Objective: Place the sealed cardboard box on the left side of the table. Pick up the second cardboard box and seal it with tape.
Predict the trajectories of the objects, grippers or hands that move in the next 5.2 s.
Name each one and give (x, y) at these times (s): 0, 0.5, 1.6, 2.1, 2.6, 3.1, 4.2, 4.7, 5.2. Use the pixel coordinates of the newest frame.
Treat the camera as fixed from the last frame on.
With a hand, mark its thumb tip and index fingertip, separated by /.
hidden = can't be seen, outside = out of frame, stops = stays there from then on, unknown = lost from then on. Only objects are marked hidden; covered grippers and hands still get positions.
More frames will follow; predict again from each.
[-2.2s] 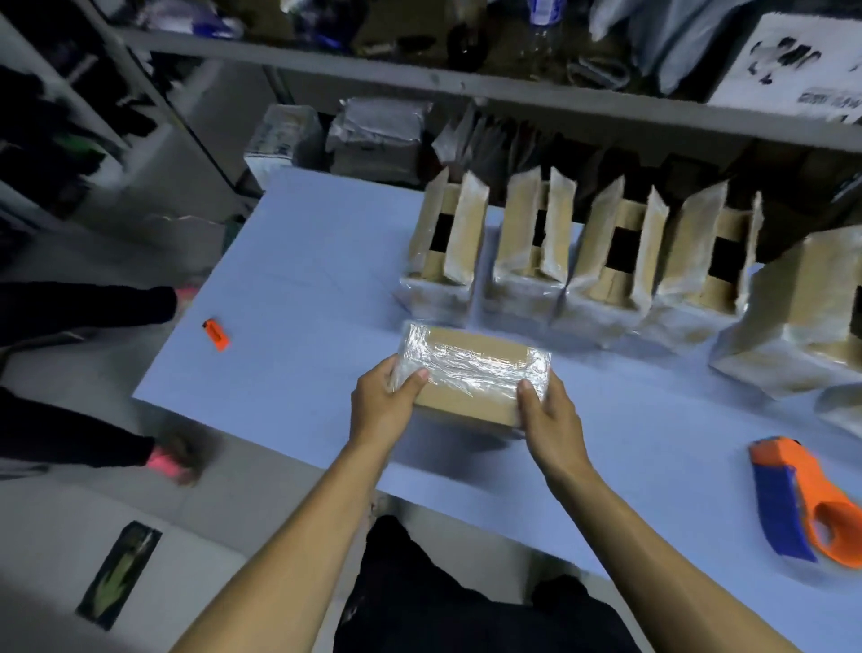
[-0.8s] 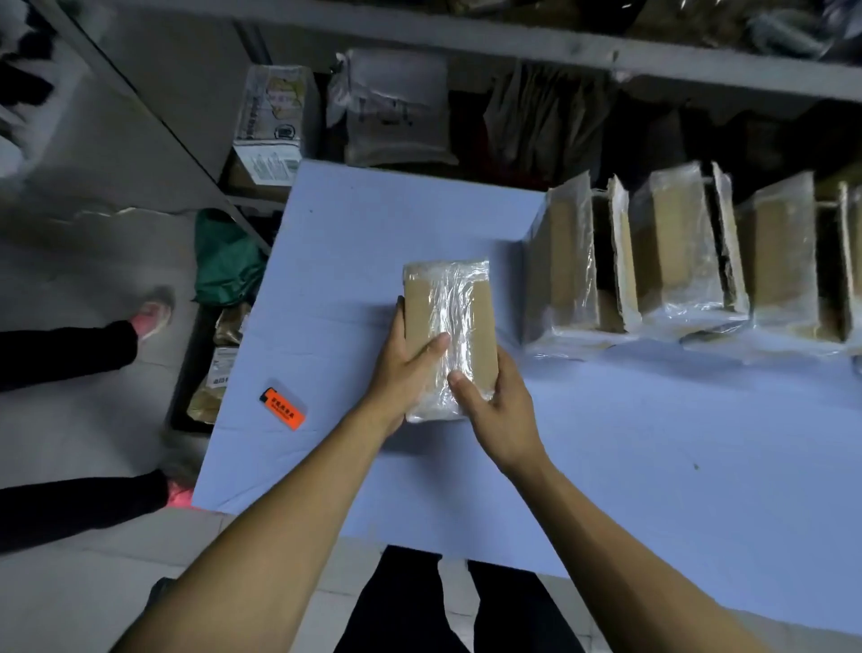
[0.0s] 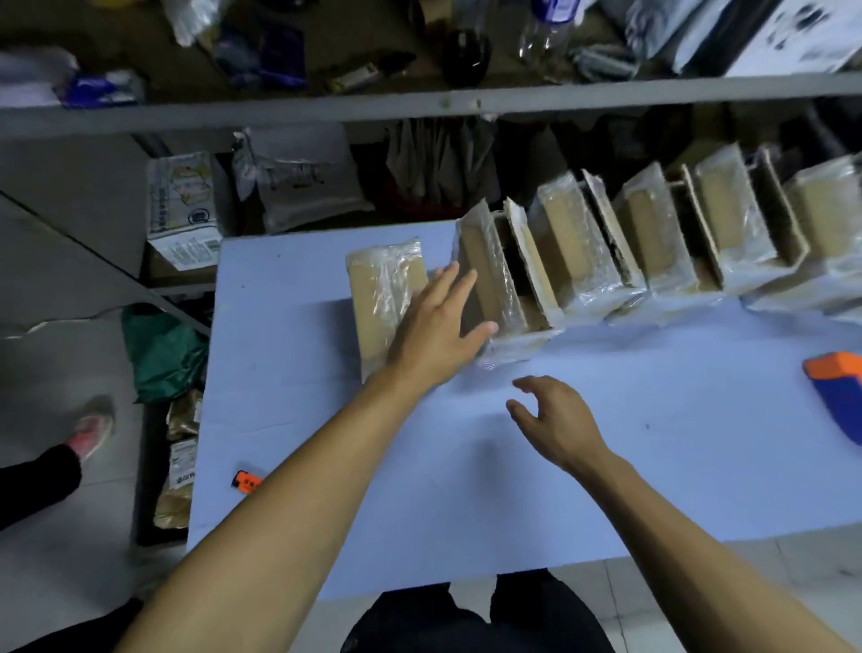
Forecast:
taped cardboard box: (506, 283) (514, 297) (521, 392) (662, 398) (783, 389) (802, 391) outside stops
orange and blue tape dispenser: (839, 390) (839, 390) (839, 390) (839, 390) (846, 390) (811, 370) (786, 344) (778, 342) (775, 344)
left hand: (490, 322)/(466, 267) (507, 348)/(511, 298) (504, 420)/(474, 363) (624, 384)/(616, 380) (766, 374)/(714, 367) (771, 372)/(707, 332) outside (848, 365)/outside (738, 374)/(750, 379)
right hand: (510, 400)/(515, 380) (574, 340)/(563, 324) (582, 352)/(593, 367) (749, 387)/(729, 393) outside outside outside outside outside

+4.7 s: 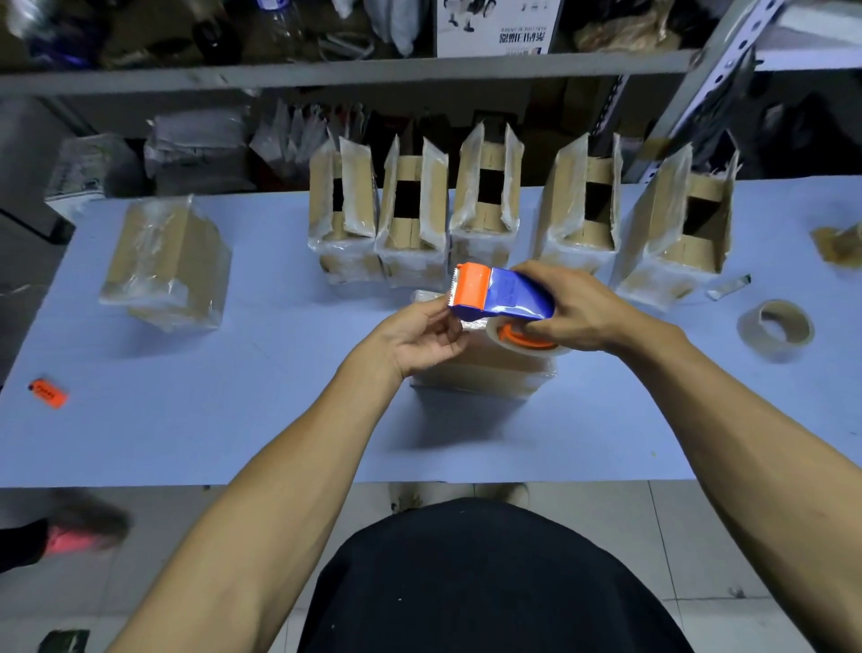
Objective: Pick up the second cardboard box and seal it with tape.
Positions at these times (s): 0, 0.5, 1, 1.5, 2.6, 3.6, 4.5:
taped cardboard box: (482, 361) (482, 361) (487, 342) (494, 339) (435, 333) (443, 329) (476, 402)
orange and blue tape dispenser: (506, 303) (511, 305) (512, 310) (508, 305) (542, 352) (558, 386) (549, 335)
left hand: (459, 300)/(462, 307) (396, 312)/(398, 315) (431, 334)/(425, 337) (440, 289)/(452, 307) (382, 287)/(379, 293) (485, 326)/(473, 311) (482, 331)/(475, 326)
right hand: (515, 324)/(507, 285) (516, 327)/(522, 298) (520, 325)/(529, 302) (518, 318)/(525, 293) (542, 370)/(545, 336) (565, 408)/(583, 390) (562, 362)/(575, 342)

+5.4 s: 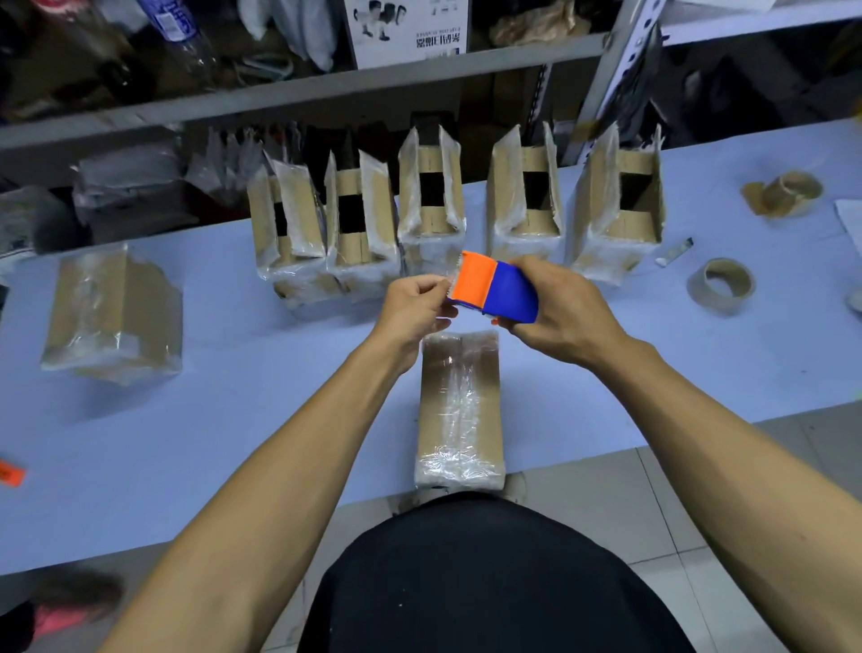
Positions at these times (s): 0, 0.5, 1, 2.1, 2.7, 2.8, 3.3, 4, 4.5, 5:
taped cardboard box: (461, 409) (461, 409) (452, 409) (464, 410) (466, 411) (469, 407) (439, 365) (438, 371) (405, 364) (415, 394)
orange and blue tape dispenser: (496, 289) (539, 331) (534, 342) (530, 354) (526, 339) stops
left hand: (447, 283)/(459, 294) (392, 327)/(401, 338) (416, 335)/(421, 358) (476, 332)/(448, 328) (439, 337)/(442, 338) (437, 332)/(444, 332) (406, 313)/(408, 308) (405, 298)/(408, 287) (332, 349)/(339, 357) (375, 375)/(367, 394)
right hand: (497, 322)/(509, 280) (546, 355)/(558, 328) (537, 365)/(554, 341) (555, 371)/(551, 347) (502, 338)/(490, 348) (484, 326)/(480, 336) (467, 302)/(468, 318) (441, 295)/(440, 287) (459, 350)/(479, 350) (458, 341)/(465, 346)

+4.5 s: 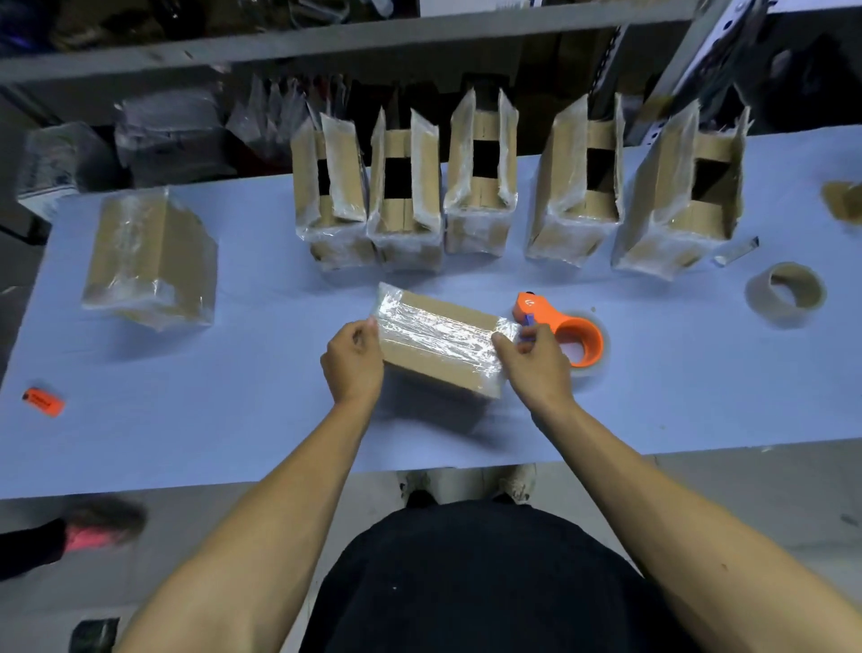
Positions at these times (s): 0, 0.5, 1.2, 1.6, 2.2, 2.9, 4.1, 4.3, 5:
taped cardboard box: (442, 342) (449, 374) (468, 393) (470, 402) (470, 402) (470, 402) (459, 397) stops
orange and blue tape dispenser: (563, 331) (563, 331) (549, 309) (547, 261) (502, 278) (555, 306) (566, 344) (544, 339) (543, 332)
left hand: (367, 319)/(372, 327) (409, 350)/(398, 368) (451, 324)/(446, 319) (464, 271)/(454, 262) (448, 250)/(466, 261) (391, 304)/(398, 314) (470, 320)/(456, 334) (471, 321)/(459, 332) (439, 323)/(427, 316)
right hand: (498, 333)/(518, 336) (498, 324)/(504, 330) (555, 340)/(550, 317) (545, 296)/(567, 262) (505, 306)/(536, 270) (556, 333)/(574, 303) (567, 369)/(582, 340) (559, 356)/(567, 330) (537, 355)/(540, 315)

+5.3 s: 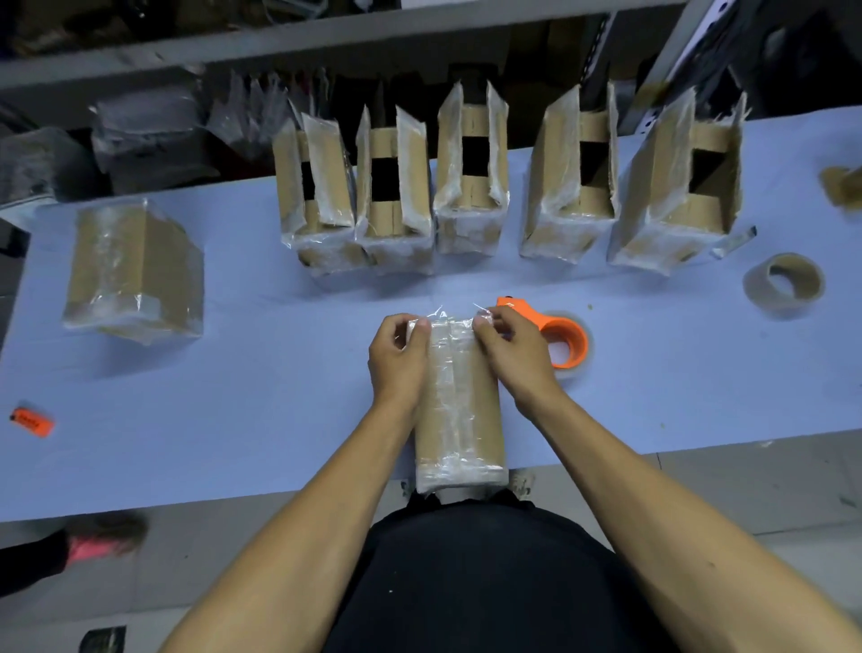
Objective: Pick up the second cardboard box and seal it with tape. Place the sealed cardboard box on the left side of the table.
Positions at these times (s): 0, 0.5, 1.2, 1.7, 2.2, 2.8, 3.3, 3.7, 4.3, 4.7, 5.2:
taped cardboard box: (458, 404) (437, 344) (435, 340) (414, 324) (380, 340) (238, 265) (228, 230) stops
taped cardboard box: (317, 193) (317, 193) (317, 193) (317, 193) (317, 193) (317, 193) (317, 193) (317, 193) (320, 255) (317, 275) (300, 358)
left hand: (423, 321)/(423, 323) (395, 304)/(396, 310) (422, 292)/(414, 278) (409, 331)/(392, 318) (370, 375)/(367, 355) (205, 282)/(207, 277) (188, 242)/(179, 237) (286, 222)/(264, 195) (291, 305)/(295, 261) (305, 290)/(290, 269) (267, 374)/(276, 335)
right hand: (478, 320)/(470, 323) (471, 287)/(465, 305) (445, 256)/(453, 258) (447, 350)/(462, 345) (399, 375)/(408, 342) (221, 287)/(242, 275) (214, 253)/(251, 238) (324, 277)/(332, 269) (333, 258)/(337, 268) (314, 286)/(337, 274) (314, 300)/(331, 316)

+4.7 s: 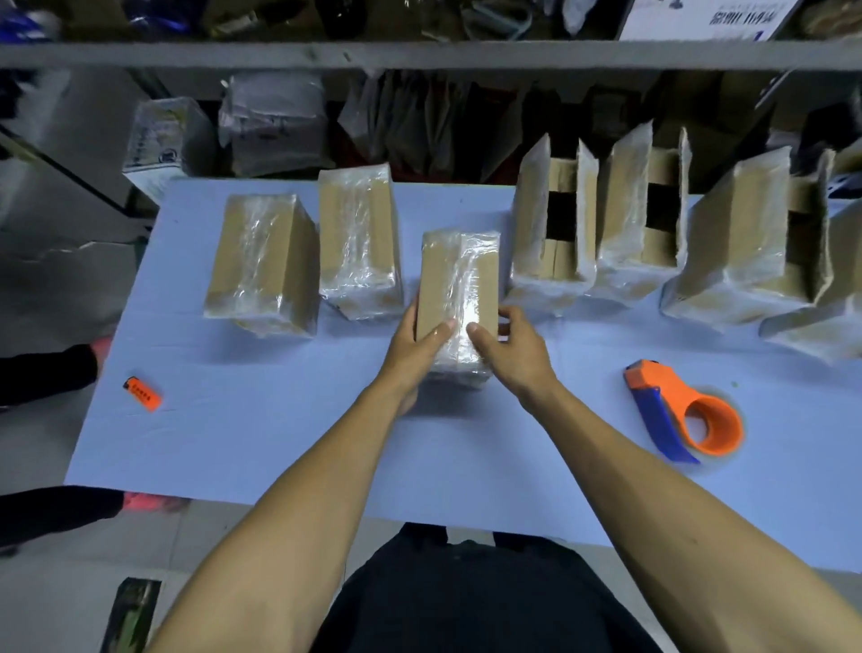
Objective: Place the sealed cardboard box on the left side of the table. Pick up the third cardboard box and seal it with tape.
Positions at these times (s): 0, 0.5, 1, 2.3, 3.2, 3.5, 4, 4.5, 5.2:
taped cardboard box: (458, 304) (433, 391) (550, 387) (595, 408) (606, 427) (606, 427) (591, 398) (591, 396) (601, 399)
orange and blue tape dispenser: (681, 413) (681, 413) (681, 413) (607, 360) (612, 354) (591, 356) (617, 360) (610, 362) (650, 371)
left hand: (457, 325)/(436, 295) (410, 410)/(415, 365) (517, 374)/(491, 348) (572, 376)/(551, 354) (567, 327)/(573, 348) (542, 339)/(545, 356) (503, 366)/(516, 384) (512, 389)/(508, 391) (540, 338)/(531, 366)
right hand: (470, 324)/(487, 311) (468, 339)/(479, 357) (639, 386)/(636, 431) (635, 411)/(659, 374) (646, 405)/(638, 351) (624, 400)/(614, 349) (643, 398)/(625, 339) (637, 402)/(623, 342) (687, 409)/(668, 337)

